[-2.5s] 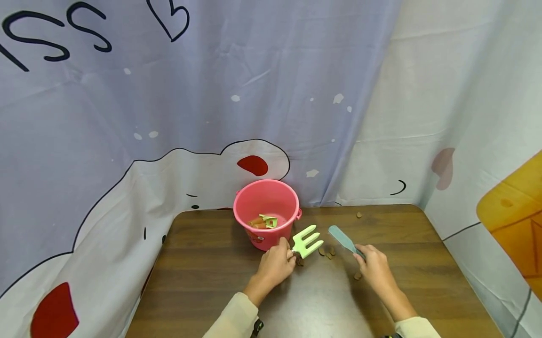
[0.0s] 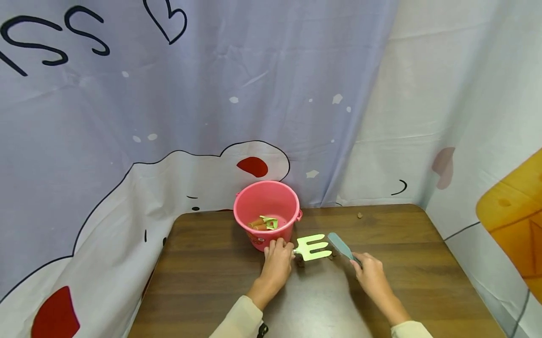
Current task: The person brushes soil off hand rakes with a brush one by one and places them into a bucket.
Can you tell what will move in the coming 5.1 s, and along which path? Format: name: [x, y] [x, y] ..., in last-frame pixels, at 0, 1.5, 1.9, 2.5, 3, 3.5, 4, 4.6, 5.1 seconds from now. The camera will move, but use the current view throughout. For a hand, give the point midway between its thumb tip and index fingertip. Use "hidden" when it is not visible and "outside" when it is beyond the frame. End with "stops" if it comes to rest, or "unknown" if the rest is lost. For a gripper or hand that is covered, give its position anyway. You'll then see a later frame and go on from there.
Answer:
light green hand rake: [305, 249] [304, 250] [304, 242] [278, 214] [267, 205] [269, 208] [270, 221] stops
blue-green brush with white bristles: [344, 249] [335, 249] [352, 246] [356, 247] [357, 245] [358, 245] [357, 247] [357, 250] [364, 256]
left hand: [292, 253] [291, 253] [290, 248] [264, 231] [259, 219] [261, 212] [263, 215] [268, 217] [268, 218]
right hand: [349, 256] [342, 256] [358, 255] [362, 255] [364, 254] [364, 253] [363, 254] [363, 257] [368, 265]

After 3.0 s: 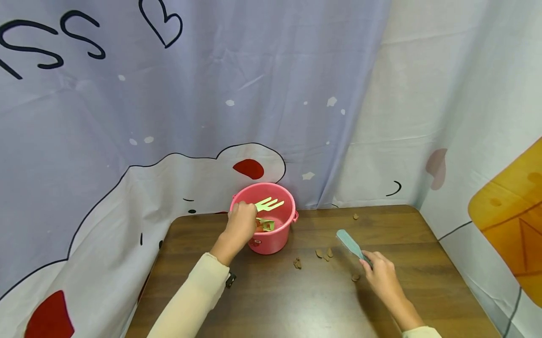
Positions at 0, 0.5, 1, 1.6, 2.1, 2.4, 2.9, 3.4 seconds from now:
light green hand rake: [263, 207] [265, 210] [267, 223] stops
blue-green brush with white bristles: [353, 246] [354, 245] [353, 247] [353, 251] [360, 256] [363, 262] [368, 267] [369, 272]
left hand: [256, 221] [258, 213] [260, 217] [264, 219] [264, 220] [264, 218] [253, 210] [242, 237]
right hand: [359, 254] [360, 253] [359, 255] [359, 257] [364, 265] [368, 270] [372, 278] [374, 282]

